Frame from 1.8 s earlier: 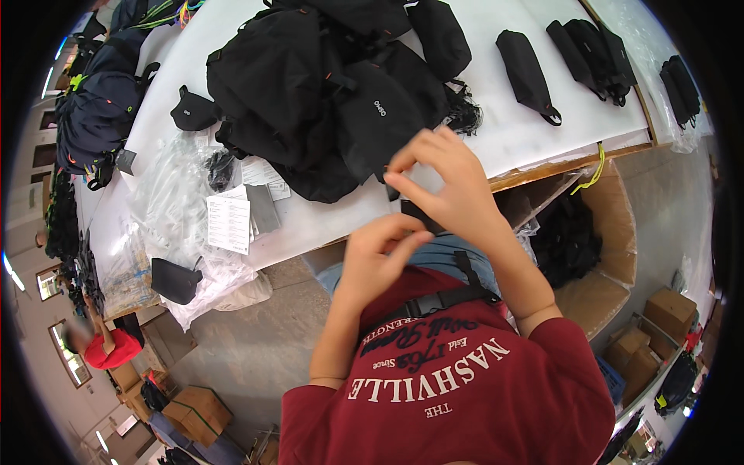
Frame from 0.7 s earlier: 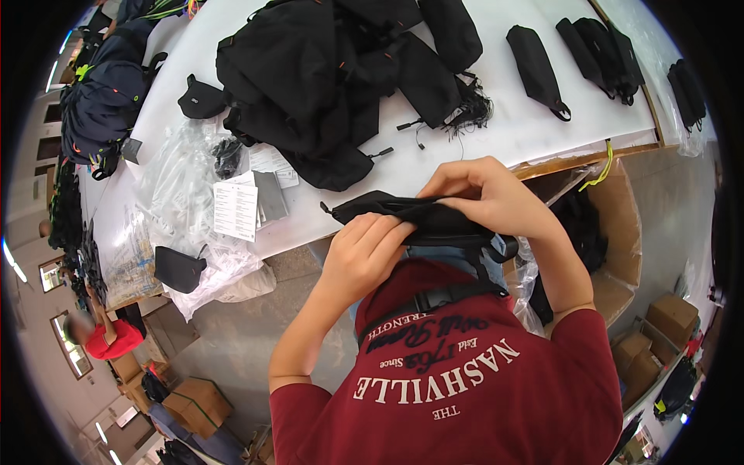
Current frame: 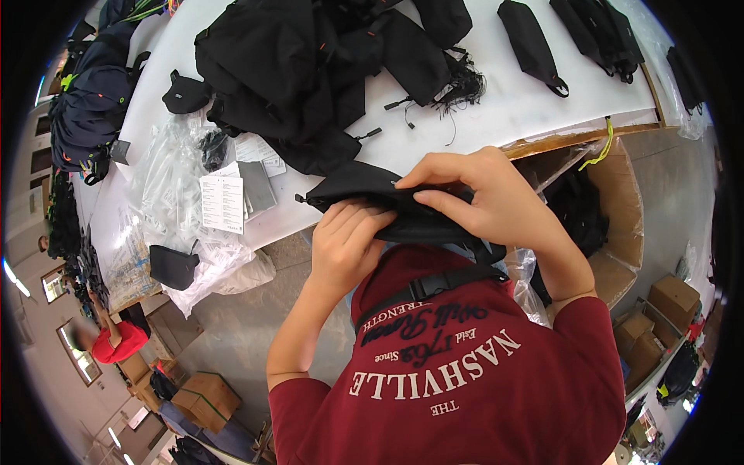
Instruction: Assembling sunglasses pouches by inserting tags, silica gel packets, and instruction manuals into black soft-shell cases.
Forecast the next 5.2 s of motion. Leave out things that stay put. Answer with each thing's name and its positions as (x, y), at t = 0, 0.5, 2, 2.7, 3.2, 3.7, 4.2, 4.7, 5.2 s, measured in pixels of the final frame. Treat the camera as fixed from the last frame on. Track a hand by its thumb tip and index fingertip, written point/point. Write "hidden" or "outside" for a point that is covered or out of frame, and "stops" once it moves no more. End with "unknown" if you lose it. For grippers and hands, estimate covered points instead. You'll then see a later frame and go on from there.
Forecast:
black zip pouch: (389, 200) (374, 232) (392, 225) (388, 210) (405, 220) (345, 225) (340, 232) (398, 233) (402, 229)
dark gray booklet hang tag: hidden hidden (445, 211) hidden hidden hidden (518, 189) (473, 134) (481, 113)
left hand: (374, 235)/(387, 214) (396, 270)/(417, 242) (381, 256)/(385, 236) (387, 241)/(386, 229) (368, 231)/(365, 221) (340, 254)/(347, 240) (336, 261)/(341, 245) (393, 262)/(399, 250) (397, 258)/(402, 247)
right hand: (427, 196)/(410, 185) (400, 224)/(390, 215) (472, 49)/(483, 49) (413, 215)/(401, 188) (426, 204)/(411, 221) (479, 257)/(445, 194) (517, 200)/(515, 192) (479, 134)/(464, 147) (495, 110)/(476, 122)

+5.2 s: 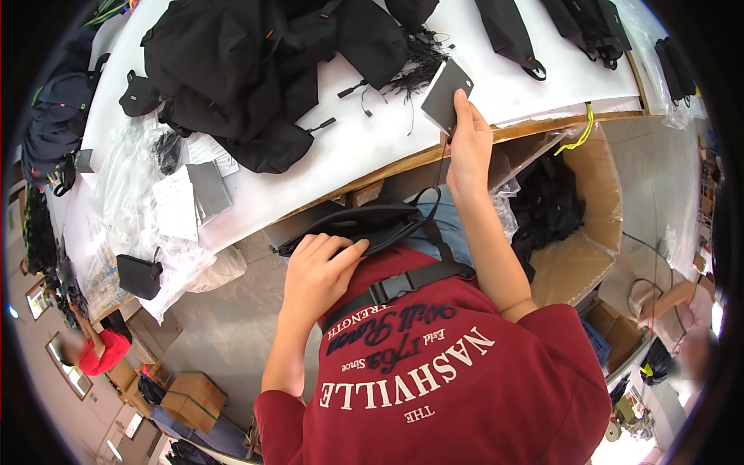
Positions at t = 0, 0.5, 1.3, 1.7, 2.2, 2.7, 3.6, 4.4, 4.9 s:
black zip pouch: (358, 228) (359, 227) (354, 221) (344, 223) (356, 219) (280, 195) (312, 193) (329, 203) (328, 200)
dark gray booklet hang tag: (446, 96) (441, 94) (445, 95) (340, 212) hidden hidden hidden hidden hidden
left hand: (356, 256)/(362, 244) (362, 254)/(368, 244) (357, 256)/(362, 239) (349, 247)/(354, 236) (353, 245)/(356, 234) (298, 215)/(308, 191) (342, 215)/(338, 181) (354, 223)/(349, 193) (350, 217)/(347, 189)
right hand: (462, 93)/(440, 107) (452, 89)/(442, 106) (451, 92)/(458, 116) (366, 214)/(364, 202) (394, 244)/(398, 227) (349, 236)/(346, 215) (362, 184)/(345, 133) (391, 113)/(364, 129) (358, 154)/(359, 133)

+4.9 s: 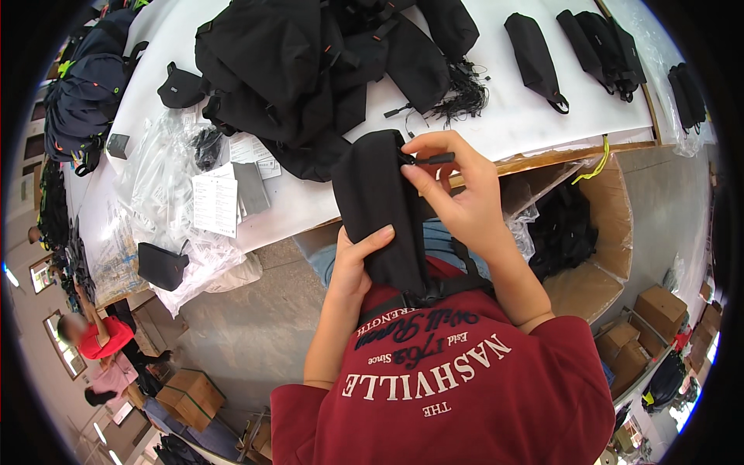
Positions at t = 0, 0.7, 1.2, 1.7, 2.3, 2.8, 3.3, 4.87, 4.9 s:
black zip pouch: (380, 209) (320, 188) (314, 191) (351, 182) (385, 236) (580, 23) (548, 49) stops
dark gray booklet hang tag: hidden hidden hidden hidden hidden hidden (216, 198) (346, 223) (348, 222)
left hand: (390, 228)/(387, 203) (325, 201)/(335, 184) (324, 199)/(328, 214) (323, 200)/(343, 180) (339, 249)/(331, 224) (226, 226)/(223, 213) (198, 204)/(171, 206) (367, 219)/(349, 191) (367, 218)/(353, 193)
right hand: (410, 170)/(412, 152) (391, 272)/(388, 259) (384, 272)/(388, 260) (391, 230)/(344, 209) (449, 218)/(434, 201) (578, 75)/(586, 54) (464, 138)/(461, 127) (380, 207)/(385, 196) (381, 207)/(385, 197)

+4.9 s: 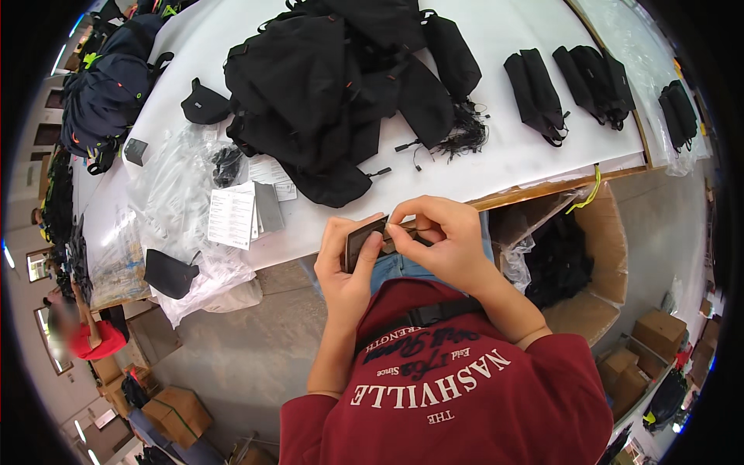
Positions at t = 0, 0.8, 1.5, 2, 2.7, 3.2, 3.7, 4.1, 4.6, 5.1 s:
black zip pouch: (313, 60) (313, 60) (313, 60) (330, 65) (393, 132) (391, 134) (391, 133) (393, 136) (393, 177) (407, 201)
dark gray booklet hang tag: (364, 242) (383, 275) (416, 223) (428, 207) (418, 197) (421, 195) (414, 197) (431, 192) (470, 253) (476, 272)
left hand: (381, 238)/(370, 216) (384, 249)/(383, 251) (381, 103)/(354, 100) (372, 116)/(367, 114) (397, 207)/(397, 202) (398, 219)/(400, 218) (408, 224)/(407, 228) (415, 238)/(408, 235) (459, 286)/(455, 281) (406, 227)/(408, 202)
right hand: (394, 228)/(399, 219) (398, 259)/(405, 252) (431, 229)/(437, 234) (435, 208)/(436, 212) (417, 214)/(417, 209) (437, 203)/(437, 199) (422, 217)/(423, 223) (421, 235)/(429, 236) (416, 173)/(402, 173) (436, 219)/(406, 181)

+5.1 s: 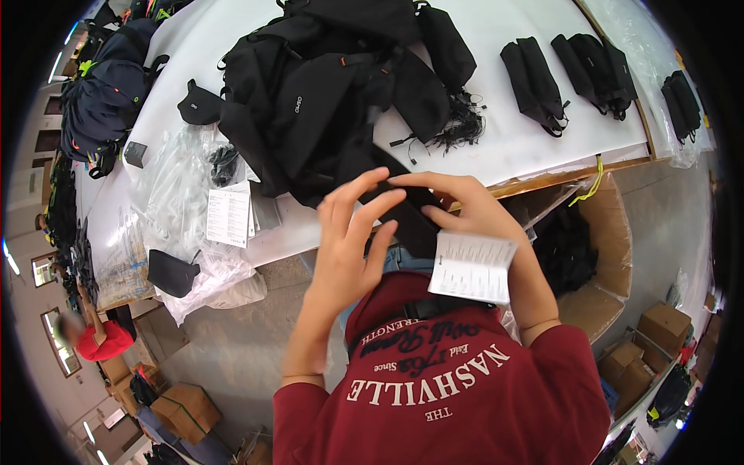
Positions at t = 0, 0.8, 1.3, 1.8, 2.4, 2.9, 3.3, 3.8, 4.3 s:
black zip pouch: (395, 198) (381, 221) (389, 224) (367, 216) (362, 236) (394, 264) (397, 248) (381, 269) (382, 253)
dark gray booklet hang tag: (472, 267) hidden hidden (436, 230) (450, 166) (438, 131) (465, 125) hidden hidden
left hand: (396, 224)/(396, 199) (377, 245)/(392, 227) (380, 250)/(390, 237) (375, 244)/(371, 221) (353, 244)/(350, 238) (396, 296)/(380, 287) (373, 283)/(360, 272) (384, 283)/(382, 272) (178, 211)/(176, 207)
right hand: (429, 214)/(397, 176) (418, 223)/(406, 192) (420, 208)/(409, 193) (419, 233)/(402, 184) (448, 175)/(445, 186) (453, 126)/(438, 147) (466, 125)/(462, 147) (407, 272)/(414, 261) (424, 258)/(446, 244)

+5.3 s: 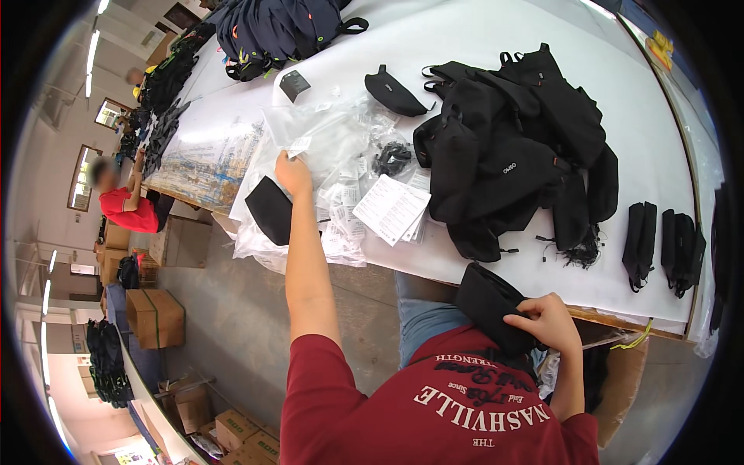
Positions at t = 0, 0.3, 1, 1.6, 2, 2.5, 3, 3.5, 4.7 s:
black zip pouch: (494, 307) (495, 308) (494, 311) (507, 317) (504, 318) (504, 317) (534, 298) (522, 266) (544, 289)
handful of white silica gel packets: hidden hidden (548, 190) (570, 252) (575, 247) stops
single white silica gel packet: hidden hidden hidden hidden hidden (529, 218) (547, 281) (526, 264) hidden
left hand: (294, 150)/(290, 151) (264, 148)/(264, 154) (500, 139)/(502, 150) (553, 212)/(553, 201) (553, 212)/(557, 201) (536, 204)/(543, 194) (553, 270)/(566, 257) (507, 304)/(523, 257) (535, 300)/(536, 280)
right hand: (509, 321)/(525, 319) (510, 320)/(523, 317) (501, 335)/(510, 334) (514, 346)/(519, 346) (510, 346)/(518, 345) (510, 345)/(518, 344) (539, 328)/(547, 327) (533, 321)/(543, 311) (590, 260)/(594, 250)

